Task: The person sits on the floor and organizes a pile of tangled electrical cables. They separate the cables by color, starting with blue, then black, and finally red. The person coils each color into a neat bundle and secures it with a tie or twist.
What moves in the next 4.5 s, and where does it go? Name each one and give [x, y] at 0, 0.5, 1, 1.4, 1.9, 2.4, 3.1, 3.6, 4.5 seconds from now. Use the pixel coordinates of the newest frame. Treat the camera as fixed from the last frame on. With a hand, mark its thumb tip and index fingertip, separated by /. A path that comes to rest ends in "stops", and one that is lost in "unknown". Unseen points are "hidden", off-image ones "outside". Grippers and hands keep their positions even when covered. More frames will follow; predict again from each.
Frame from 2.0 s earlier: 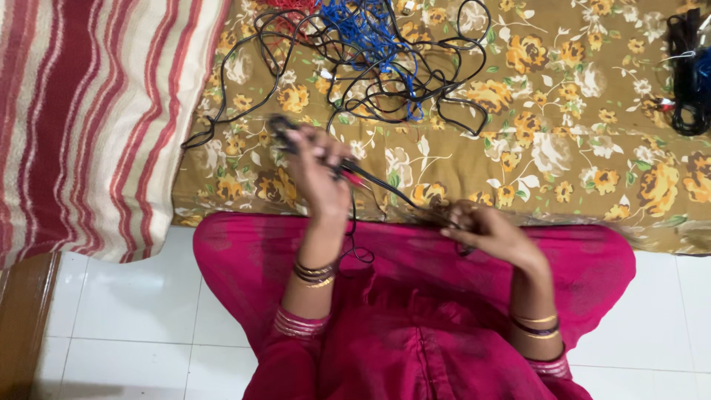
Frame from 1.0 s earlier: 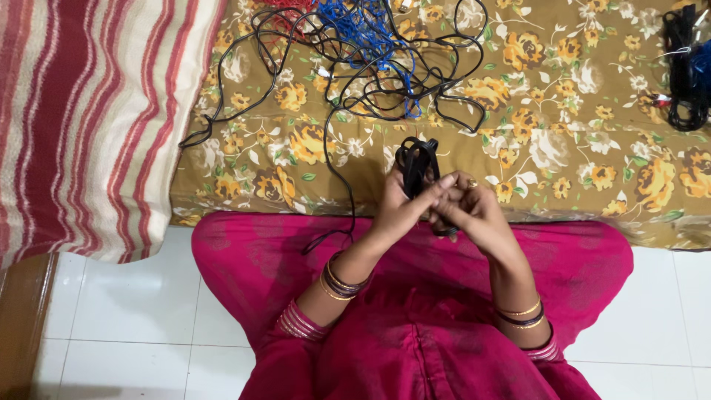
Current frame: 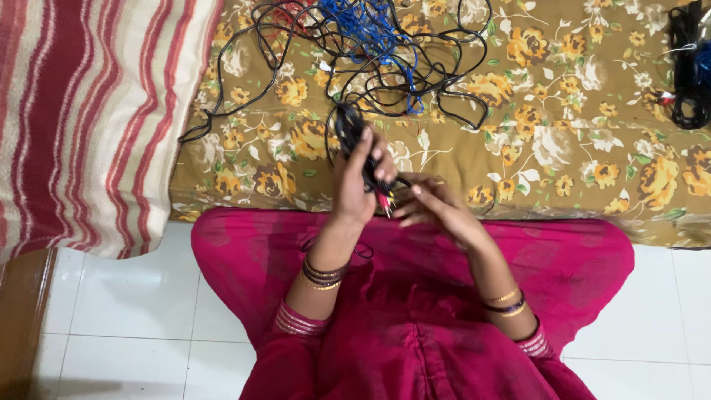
black RCA cable with red and yellow plugs: [360, 150] [376, 154] [412, 171] [428, 179] [437, 193] [414, 224] [441, 164] [427, 179] [542, 140]
left hand: [366, 134]/[375, 133] [390, 146]/[394, 145] [422, 169]/[427, 162] [433, 177]/[442, 160] [447, 191]/[460, 188] [440, 227]/[436, 227] [423, 148]/[438, 123] [418, 182]/[418, 176] [528, 148]/[565, 87]
right hand: [418, 188]/[403, 180] [469, 175]/[479, 150] [471, 189]/[461, 144] [478, 193]/[480, 198] [459, 158]/[461, 160] [435, 221]/[417, 184] [432, 164]/[447, 164] [426, 183]/[432, 151] [543, 158]/[548, 132]

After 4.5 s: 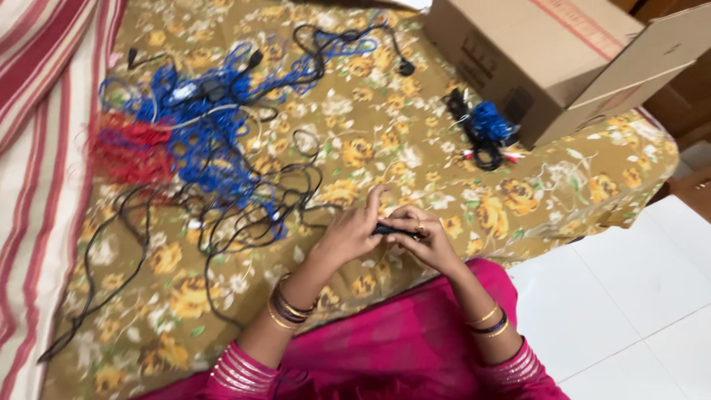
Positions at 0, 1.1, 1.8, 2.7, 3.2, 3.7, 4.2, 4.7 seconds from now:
black RCA cable with red and yellow plugs: [386, 228] [460, 71] [414, 165] [395, 173] [388, 164] [393, 179] [398, 183] [390, 194]
white string tie: hidden hidden [550, 155] [399, 155] [394, 166] [461, 124] [377, 167] [383, 183]
left hand: [383, 234]/[383, 184] [461, 125]/[454, 99] [423, 166]/[418, 165] [388, 190]/[379, 166] [382, 188]/[373, 163] [386, 200]/[367, 160] [391, 206]/[373, 169] [388, 204]/[378, 185]
right hand: [391, 242]/[384, 222] [471, 78]/[467, 64] [528, 156]/[533, 156] [398, 166]/[403, 164] [399, 170]/[398, 173] [459, 142]/[454, 130] [397, 186]/[389, 185] [386, 188]/[394, 184]

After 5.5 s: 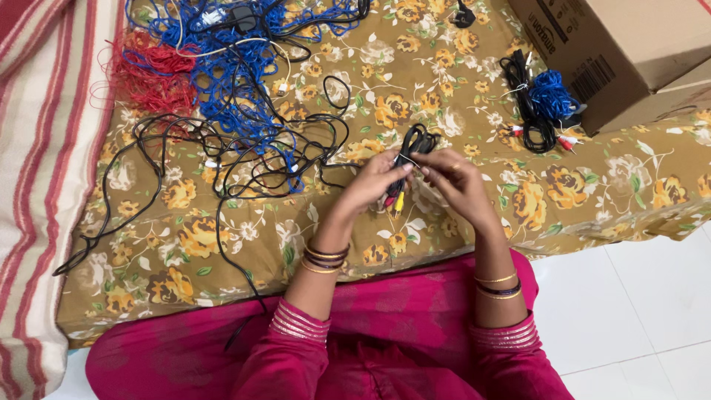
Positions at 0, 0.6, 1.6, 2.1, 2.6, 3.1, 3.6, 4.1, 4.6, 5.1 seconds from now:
black RCA cable with red and yellow plugs: [408, 162] [413, 158] [426, 186] [427, 191] [419, 196] [425, 193] [417, 190] [423, 191] [415, 188] [415, 190]
white string tie: [408, 159] [417, 165] [427, 175] [431, 175] [431, 187] [427, 180] [414, 182] [418, 186] [410, 181] [412, 184]
left hand: [411, 169]/[415, 163] [405, 162]/[415, 163] [403, 176]/[414, 169] [412, 189]/[412, 188] [421, 178]/[422, 188] [412, 185]/[412, 181] [405, 179]/[412, 173] [416, 192]/[413, 189] [412, 190]/[408, 186] [410, 191]/[408, 183]
right hand: [425, 173]/[417, 156] [425, 180]/[425, 165] [429, 173]/[427, 169] [428, 176]/[426, 172] [427, 189]/[423, 187] [429, 178]/[425, 162] [429, 196]/[423, 153] [424, 166]/[427, 155] [412, 173]/[417, 161] [410, 175]/[412, 161]

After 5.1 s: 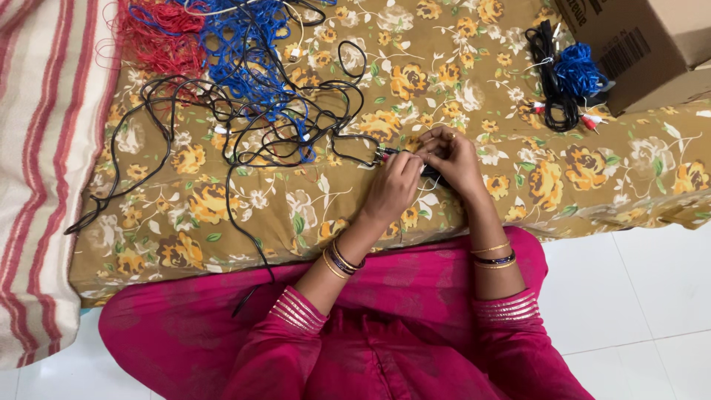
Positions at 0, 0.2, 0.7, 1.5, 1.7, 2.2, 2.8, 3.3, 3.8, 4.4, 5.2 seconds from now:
black RCA cable with red and yellow plugs: [425, 169] [427, 169] [426, 176] [417, 162] [421, 159] [407, 159] [413, 172] stops
white string tie: [422, 162] [422, 166] [420, 171] [423, 162] [423, 156] [403, 163] [416, 171] [416, 162] [411, 162] [412, 162] [416, 166]
left hand: [420, 170]/[418, 161] [419, 167]/[415, 165] [416, 165]/[411, 164] [410, 175]/[406, 176] [408, 160]/[408, 163] [409, 138]/[411, 140] [416, 156]/[419, 152] [415, 164]/[416, 165] [407, 162]/[407, 162] [410, 162]/[409, 165] [404, 170]/[400, 171]
right hand: [420, 153]/[422, 138] [424, 144]/[429, 128] [420, 171]/[423, 164] [438, 141]/[445, 143] [445, 138]/[451, 142] [416, 166]/[424, 159] [423, 156]/[428, 154] [426, 157]/[428, 154] [421, 167]/[422, 159] [420, 165]/[424, 159] [433, 171]/[439, 166]

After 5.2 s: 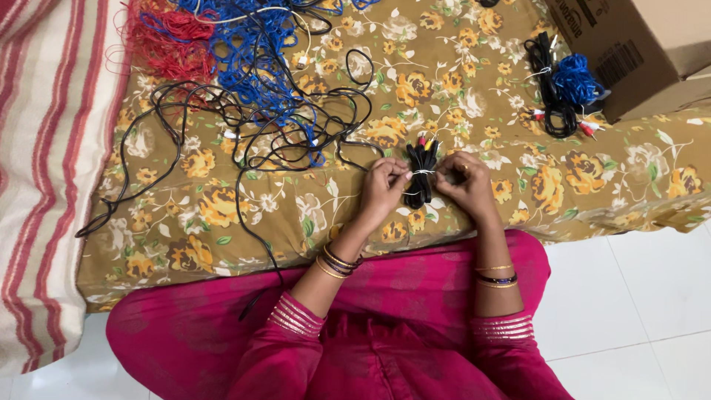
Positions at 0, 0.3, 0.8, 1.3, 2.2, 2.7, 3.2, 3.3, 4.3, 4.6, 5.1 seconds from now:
black RCA cable with red and yellow plugs: [420, 174] [423, 172] [496, 130] [541, 66] [561, 61] stops
white string tie: [421, 172] [425, 169] [497, 130] hidden hidden hidden hidden hidden hidden hidden hidden
thin black earphones with white earbuds: hidden hidden hidden hidden hidden hidden hidden hidden [375, 191] [393, 214] [413, 208]
long tangled black cable: [272, 133] [272, 133] [272, 133] [272, 133] [317, 125] [342, 130] [340, 136] [339, 137] [341, 136] [342, 143] [342, 143]
left hand: [409, 176]/[405, 177] [412, 180]/[411, 181] [448, 172]/[454, 155] [488, 157]/[491, 145] [333, 131]/[325, 118] [309, 154]/[322, 148] [313, 162]/[315, 145] [314, 160]/[315, 146] [366, 180]/[366, 178] [385, 190]/[379, 181] [356, 193]/[354, 186]
right hand: [438, 177]/[444, 172] [441, 167]/[443, 165] [492, 141]/[507, 129] [526, 83]/[544, 80] [352, 162]/[353, 149] [404, 146]/[406, 136] [358, 163]/[355, 159] [367, 170]/[367, 167] unknown

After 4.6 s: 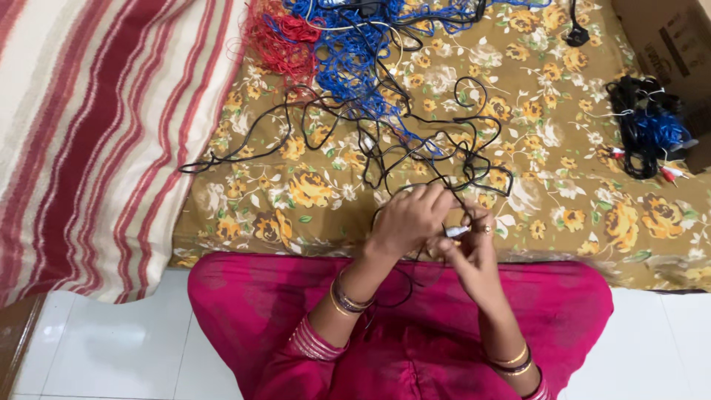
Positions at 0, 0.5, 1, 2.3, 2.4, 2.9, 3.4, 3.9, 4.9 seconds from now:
thin black earphones with white earbuds: [450, 226] [471, 222] [427, 226] [422, 217] [427, 211] [420, 223] [426, 225] [425, 227] [426, 232]
left hand: [445, 201]/[440, 192] [416, 200]/[415, 194] [414, 194]/[424, 194] [415, 194]/[419, 207] [412, 197]/[416, 213] [415, 213]/[434, 199] [412, 207]/[427, 192] [412, 222]/[433, 219] [417, 230]/[443, 220]
right hand: [450, 236]/[462, 209] [562, 241]/[559, 241] [519, 190]/[534, 171] [447, 198]/[451, 193] [466, 186]/[468, 184] [441, 213]/[439, 201] [436, 246]/[430, 230] [439, 213]/[438, 208] [454, 204]/[457, 200]

